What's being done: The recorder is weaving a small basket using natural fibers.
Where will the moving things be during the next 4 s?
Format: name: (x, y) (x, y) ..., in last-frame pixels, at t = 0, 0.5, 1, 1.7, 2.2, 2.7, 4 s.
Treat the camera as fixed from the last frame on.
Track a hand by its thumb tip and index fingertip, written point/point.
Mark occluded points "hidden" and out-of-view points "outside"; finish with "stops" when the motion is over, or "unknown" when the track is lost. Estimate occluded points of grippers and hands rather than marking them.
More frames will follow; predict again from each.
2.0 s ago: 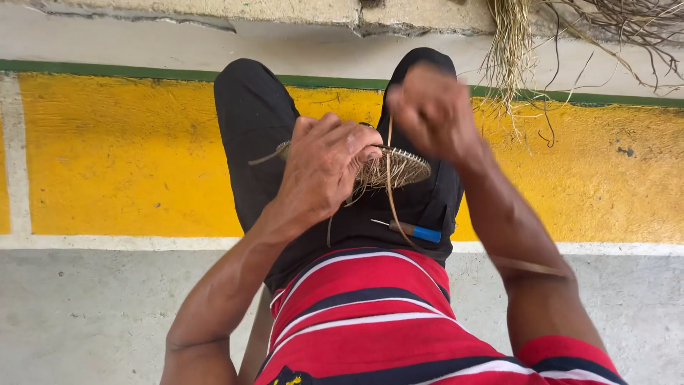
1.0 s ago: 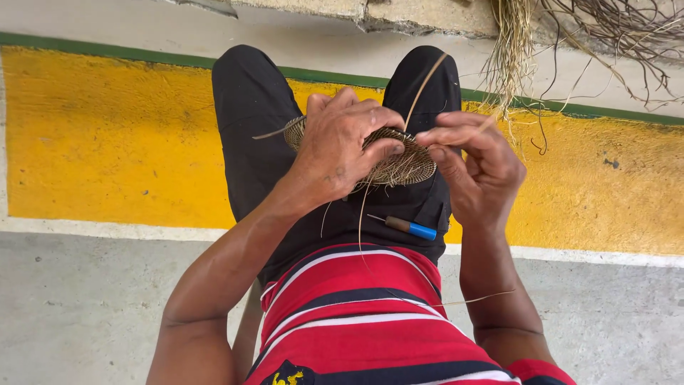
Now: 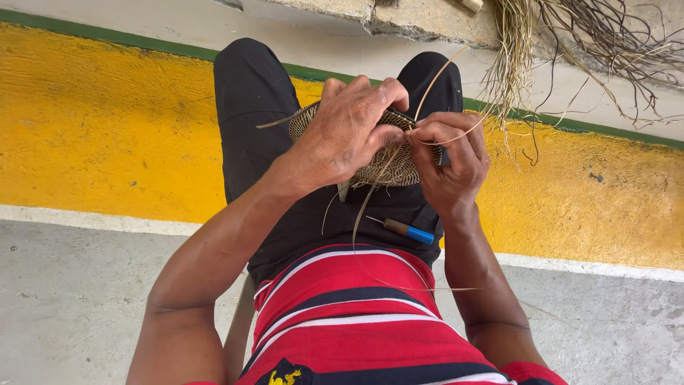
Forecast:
small round woven basket: (364, 142) (362, 146) (381, 151) (371, 166) (376, 166) (383, 165) (373, 172)
long thin fiber strand: (457, 53) (463, 50) (413, 101) (400, 108) (364, 41) hidden (401, 110)
left hand: (403, 134)/(402, 107) (405, 118)/(402, 111) (403, 148)/(402, 139) (391, 152)/(397, 141) (385, 157)/(396, 150) (400, 170)/(406, 161) (391, 163)/(398, 156)
right hand: (406, 133)/(417, 135) (414, 124)/(424, 118) (446, 20)/(441, 43) (426, 68)/(394, 97) (398, 83)/(414, 112) unknown

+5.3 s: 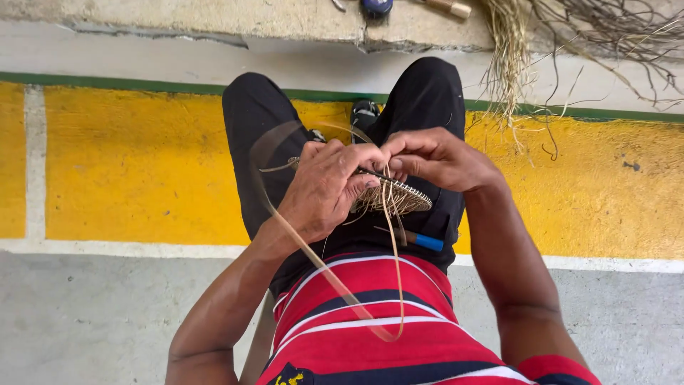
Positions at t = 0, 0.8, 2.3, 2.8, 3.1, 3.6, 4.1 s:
long thin fiber strand: (337, 283) (273, 185) (516, 215) (515, 229) (498, 157) (512, 220) (531, 199)
left hand: (379, 186)/(382, 160) (377, 191)/(376, 178) (392, 178)/(391, 164) (380, 181)/(407, 160) (379, 181)/(406, 165) (376, 171)/(399, 155) (380, 160)/(398, 145)
right hand: (396, 170)/(383, 170) (457, 51)/(454, 67) (400, 141)/(404, 150) (416, 133)/(418, 139) (427, 127)/(428, 126) (396, 183)/(414, 155) (382, 184)/(407, 176)

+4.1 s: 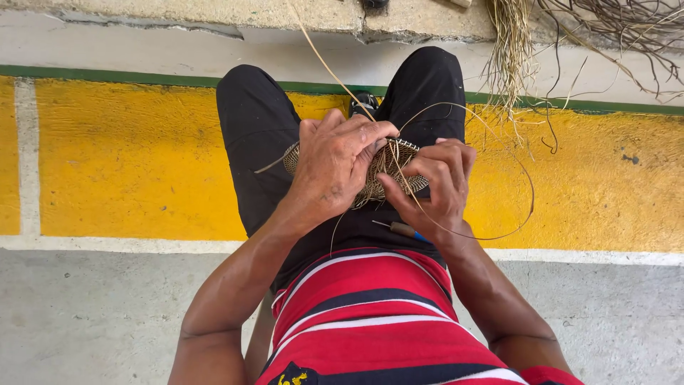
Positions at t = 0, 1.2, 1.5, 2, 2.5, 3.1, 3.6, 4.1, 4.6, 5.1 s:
small round woven basket: (358, 169) (362, 170) (357, 172) (367, 174) (368, 170) (366, 167) (372, 174) (361, 170) stops
long thin fiber strand: (530, 187) (534, 178) (522, 157) (423, 217) (412, 96) (453, 54) (487, 63) (483, 56) (433, 36) (377, 125)
left hand: (378, 148)/(395, 133) (373, 155)/(397, 136) (379, 150)/(396, 131) (384, 161)/(401, 152) (388, 157)/(403, 149) (384, 149)/(401, 142) (396, 163)/(409, 149) (387, 144)/(388, 127) (396, 140)/(390, 130) (393, 132)/(401, 119)
right hand: (379, 173)/(405, 165) (413, 157)/(415, 147) (396, 162)/(399, 156) (388, 112)/(387, 133) (425, 102)/(394, 130) (440, 73)/(427, 83) (499, 138)/(478, 160) (462, 70)/(465, 64) (480, 82)/(461, 78) (411, 129)/(418, 124)

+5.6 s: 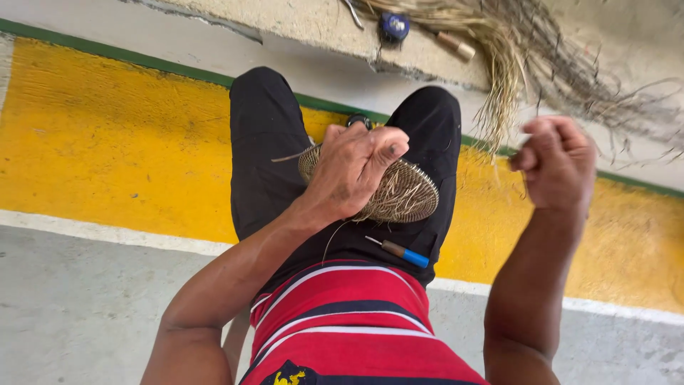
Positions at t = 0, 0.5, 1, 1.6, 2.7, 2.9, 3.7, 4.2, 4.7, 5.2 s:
small round woven basket: (369, 182) (368, 183) (371, 186) (371, 180) (372, 178) (372, 178) (369, 181) (370, 193) (376, 196) (376, 198)
long thin fiber strand: (454, 150) (404, 146) (345, 109) (473, 144) (430, 77) (460, 60) (487, 68) (489, 72) (409, 168) (323, 218)
left hand: (403, 153)/(406, 146) (404, 143)/(406, 143) (400, 139)/(403, 145) (417, 159)/(421, 144) (416, 154)/(422, 147) (416, 155)/(423, 147) (398, 156)/(395, 152) (399, 179)/(393, 167) (402, 191)/(400, 179) (402, 183)/(404, 172)
right hand: (537, 127)/(526, 132) (587, 222)/(563, 217) (436, 183)/(436, 177) (450, 181)/(450, 177) (414, 175)/(427, 174) (414, 170)/(425, 170) (406, 167)/(418, 169) (412, 185)/(420, 176) (418, 144)/(417, 153) (423, 155)/(408, 162)

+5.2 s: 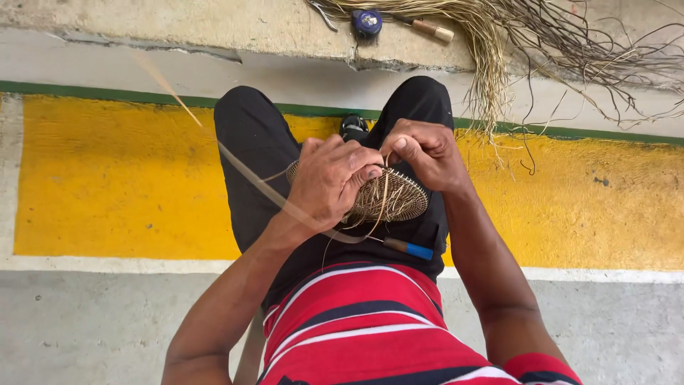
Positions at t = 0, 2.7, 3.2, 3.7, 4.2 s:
small round woven basket: (358, 191) (347, 179) stops
long thin fiber strand: (310, 219) (419, 68) (376, 96) (397, 75) (559, 104)
left hand: (381, 173)/(381, 161) (391, 147)/(376, 129) (391, 134)/(386, 130) (383, 123)/(364, 152) (392, 162)/(383, 134)
right hand: (399, 141)/(387, 149) outside (404, 147)/(395, 138) (553, 165)/(536, 159) (409, 155)/(415, 148)

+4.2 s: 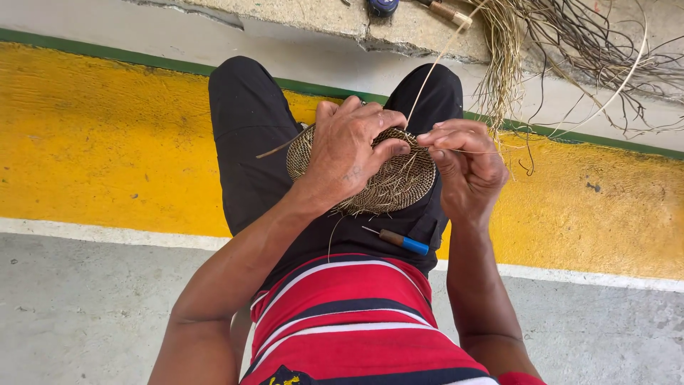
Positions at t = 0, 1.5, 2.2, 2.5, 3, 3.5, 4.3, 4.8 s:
small round woven basket: (361, 167) (364, 187) (371, 185) (371, 184) (377, 185) (370, 179) (362, 176) (356, 171)
long thin fiber strand: (598, 112) (419, 137) (385, 115) (418, 101) (376, 115) (385, 77) (420, 84) (497, 148)
left hand: (410, 155)/(404, 125) (381, 168)/(380, 159) (389, 171)/(388, 162) (386, 163)/(408, 148) (390, 160)/(405, 153) (389, 142)/(396, 114) (394, 120)/(390, 118) (390, 110)/(398, 108)
right hand: (430, 149)/(438, 142) (403, 86)/(388, 113) (394, 52)/(407, 81) (397, 123)/(376, 136) (384, 54)/(388, 86) (393, 8)/(387, 9) (433, 109)/(429, 86) (610, 210)/(585, 199)

